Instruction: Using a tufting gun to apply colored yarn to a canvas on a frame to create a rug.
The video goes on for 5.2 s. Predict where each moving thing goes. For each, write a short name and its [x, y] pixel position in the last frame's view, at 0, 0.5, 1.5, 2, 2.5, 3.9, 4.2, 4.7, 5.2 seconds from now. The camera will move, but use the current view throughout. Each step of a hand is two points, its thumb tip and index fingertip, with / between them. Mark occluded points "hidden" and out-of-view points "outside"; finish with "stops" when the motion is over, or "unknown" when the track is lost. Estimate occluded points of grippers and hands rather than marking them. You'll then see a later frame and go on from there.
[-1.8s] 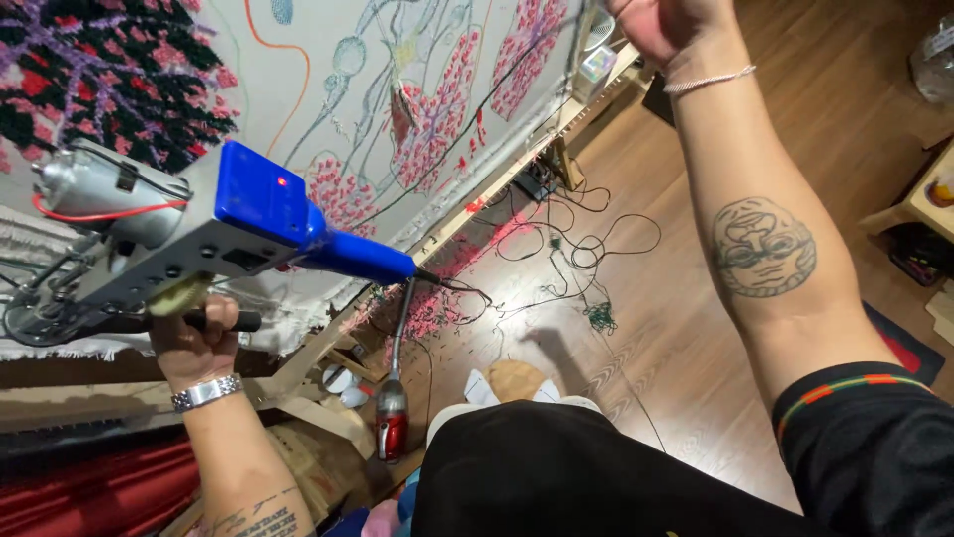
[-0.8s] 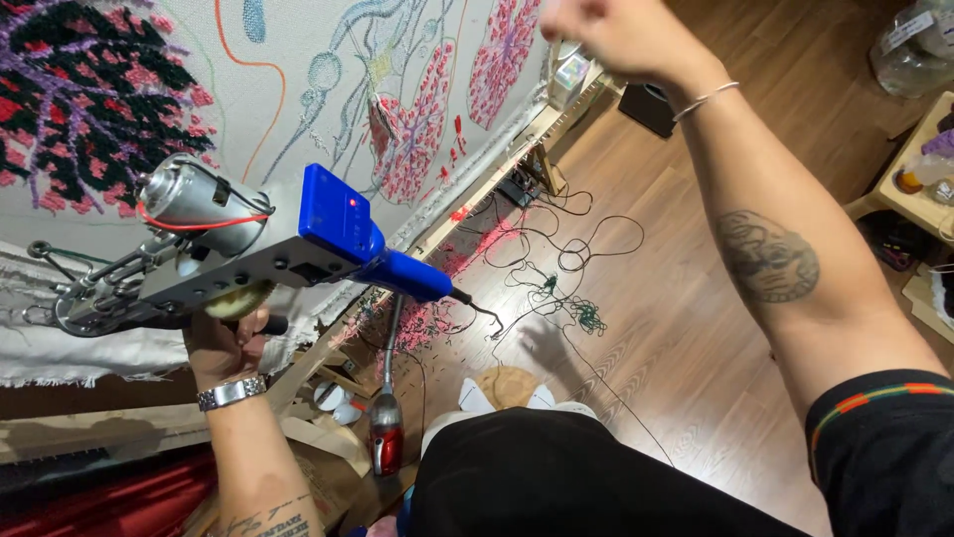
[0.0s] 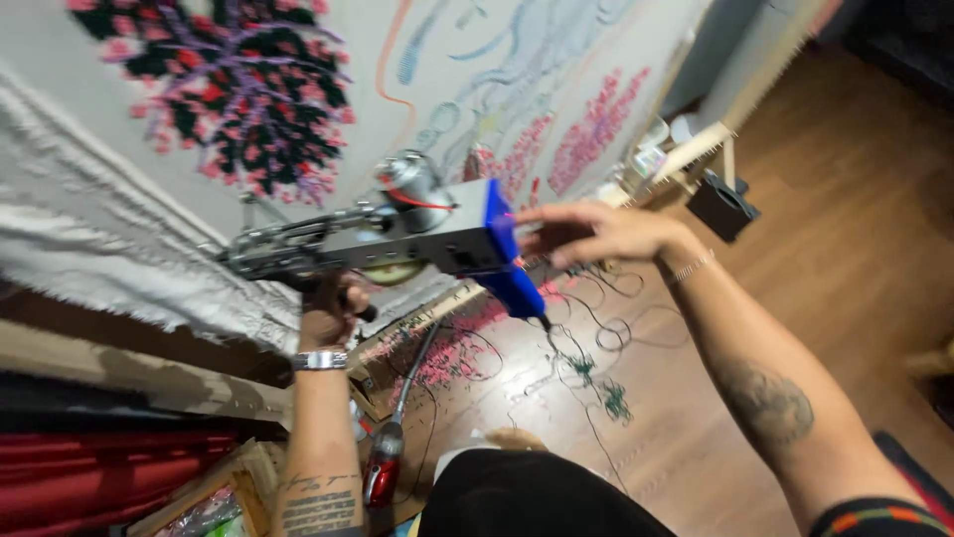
silver and blue tufting gun: [410, 242] [480, 224] [494, 237] [496, 240] [474, 250] [470, 260] [457, 238] [408, 166] [410, 179]
left hand: [342, 270]/[352, 280] [379, 255]/[392, 258] [400, 253]/[395, 243] [399, 252]/[409, 253] [381, 261]/[391, 269] [386, 273]/[393, 298] [373, 243]/[381, 255] [345, 174]/[343, 175] [349, 182]/[348, 196]
right hand: [555, 265]/[518, 225] [501, 271]/[514, 270] [528, 294]/[523, 281] [532, 298]/[530, 284] [514, 304]/[517, 291] [514, 317]/[517, 305] [489, 292]/[483, 277] [426, 229]/[420, 213] [434, 240]/[427, 223]

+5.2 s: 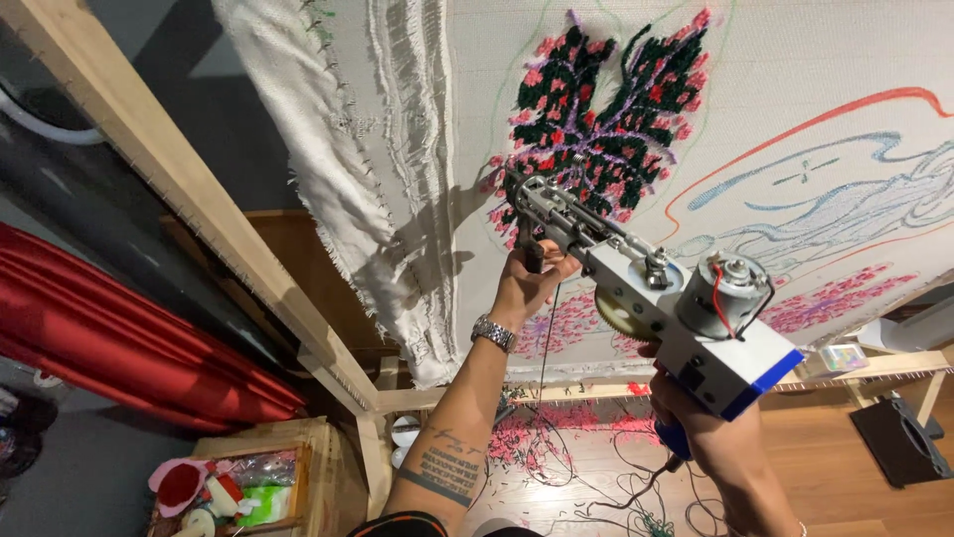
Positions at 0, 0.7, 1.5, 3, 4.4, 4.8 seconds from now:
silver and blue tufting gun: [653, 301] [657, 336] [683, 370] [712, 343] [669, 296] [727, 334]
left hand: [577, 259]/[562, 267] [573, 293]/[560, 290] [603, 317]/[594, 313] [647, 296]/[633, 292] [602, 257]/[608, 247] [661, 287]/[653, 295]
right hand: [658, 385]/[658, 362] [663, 429]/[662, 403] [679, 455]/[678, 423] [698, 421]/[703, 401] [658, 374]/[666, 364] [713, 414]/[718, 397]

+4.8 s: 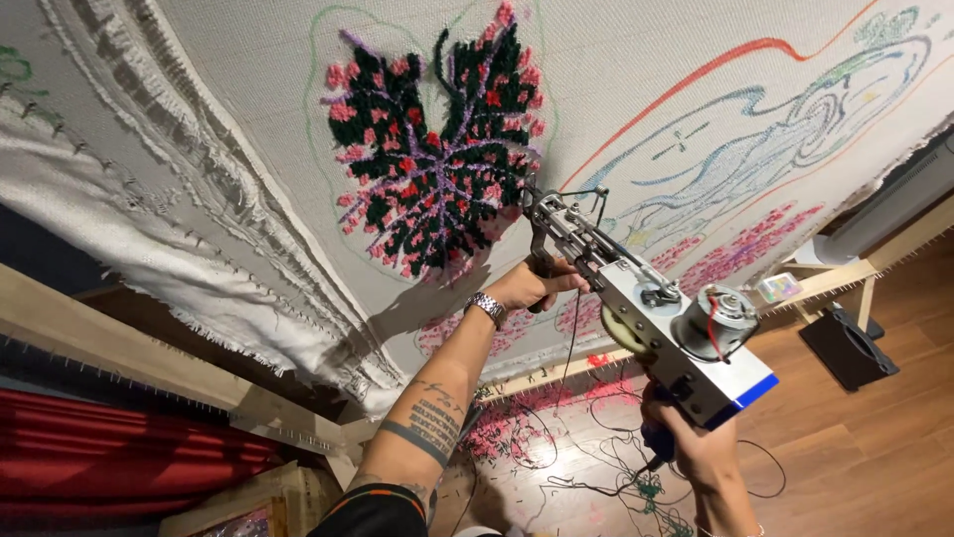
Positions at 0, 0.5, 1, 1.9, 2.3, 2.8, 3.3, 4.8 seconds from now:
silver and blue tufting gun: [656, 316] [672, 332] [644, 324] [591, 279] [597, 285] [642, 296] [677, 331] [665, 321]
left hand: [581, 279]/[578, 287] [588, 296]/[590, 295] [578, 298]/[573, 300] [538, 246]/[530, 243] [541, 251]/[537, 246] [575, 264]/[574, 270] [598, 294]/[596, 304] [587, 292]/[579, 287]
right hand: [656, 405]/[659, 385] [673, 429]/[674, 405] [653, 409]/[651, 385] [587, 358]/[597, 334] [592, 367]/[596, 347] [649, 385]/[649, 362] [690, 430]/[685, 401] [674, 411]/[666, 382]

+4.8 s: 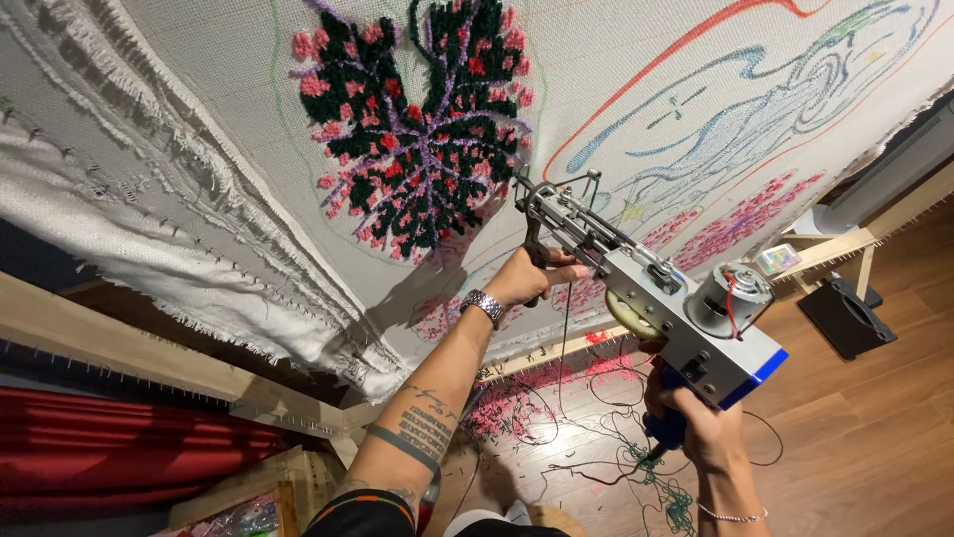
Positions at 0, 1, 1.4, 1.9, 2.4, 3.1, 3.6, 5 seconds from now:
silver and blue tufting gun: [662, 301] [595, 267] [601, 265] [595, 267] [612, 270] [691, 316] [738, 327] [668, 299]
left hand: [582, 273]/[574, 268] [540, 233]/[487, 217] [541, 227]/[491, 213] [541, 224]/[508, 211] [549, 229]/[500, 213] [599, 268]/[591, 272] [536, 214]/[520, 206] [586, 281]/[578, 264]
right hand: [671, 392]/[663, 362] [593, 344]/[596, 324] [599, 347]/[602, 325] [594, 348]/[603, 320] [616, 354]/[621, 333] [707, 411]/[707, 373] [746, 431]/[736, 393] [681, 390]/[667, 358]

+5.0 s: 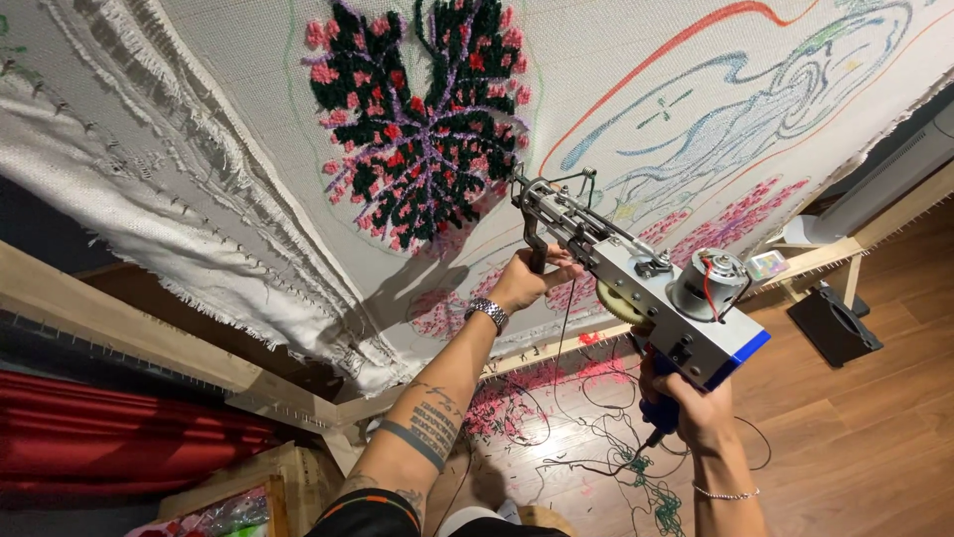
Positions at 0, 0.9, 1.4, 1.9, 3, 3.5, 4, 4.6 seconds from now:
silver and blue tufting gun: [653, 291] [596, 258] [597, 253] [607, 253] [701, 312] [678, 301] [656, 280] [607, 251]
left hand: [575, 275]/[569, 260] [538, 233]/[536, 225] [538, 221]/[535, 212] [547, 223]/[539, 214] [606, 276]/[612, 275] [595, 280]/[601, 273] [583, 258]/[583, 253] [550, 220]/[544, 227]
right hand: [663, 376]/[651, 346] [597, 334]/[609, 309] [595, 330]/[599, 313] [608, 335]/[610, 313] [710, 411]/[702, 374] [688, 394]/[675, 359] [664, 367]/[652, 334] [606, 324]/[605, 305]

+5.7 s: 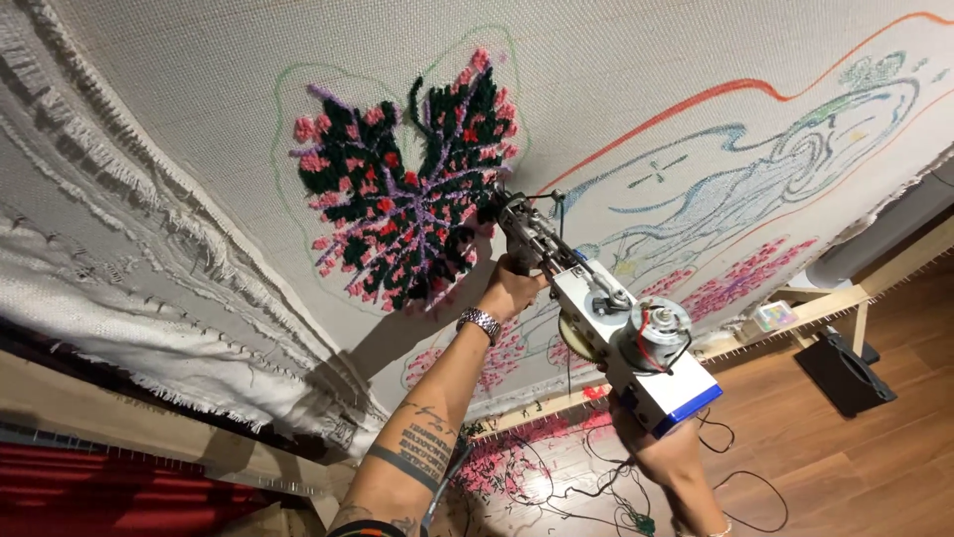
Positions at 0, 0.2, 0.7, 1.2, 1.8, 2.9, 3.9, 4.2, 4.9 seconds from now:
silver and blue tufting gun: [607, 318] [613, 323] [703, 347] [753, 364] [759, 385] [750, 389] [706, 381] [687, 366] [693, 367]
left hand: [547, 275]/[542, 274] [569, 280]/[552, 284] [611, 319]/[615, 320] [601, 335]/[604, 308] [493, 242]/[489, 237] [513, 241]/[501, 232] [500, 254]/[513, 187] [494, 258]/[516, 189] [535, 302]/[513, 291]
right hand: [619, 409]/[626, 384] [650, 404]/[646, 372] [747, 446]/[743, 409] [777, 478]/[759, 443] [784, 503]/[780, 461] [779, 511]/[771, 462] [733, 500]/[719, 453] [710, 478]/[700, 439] [726, 479]/[715, 442]

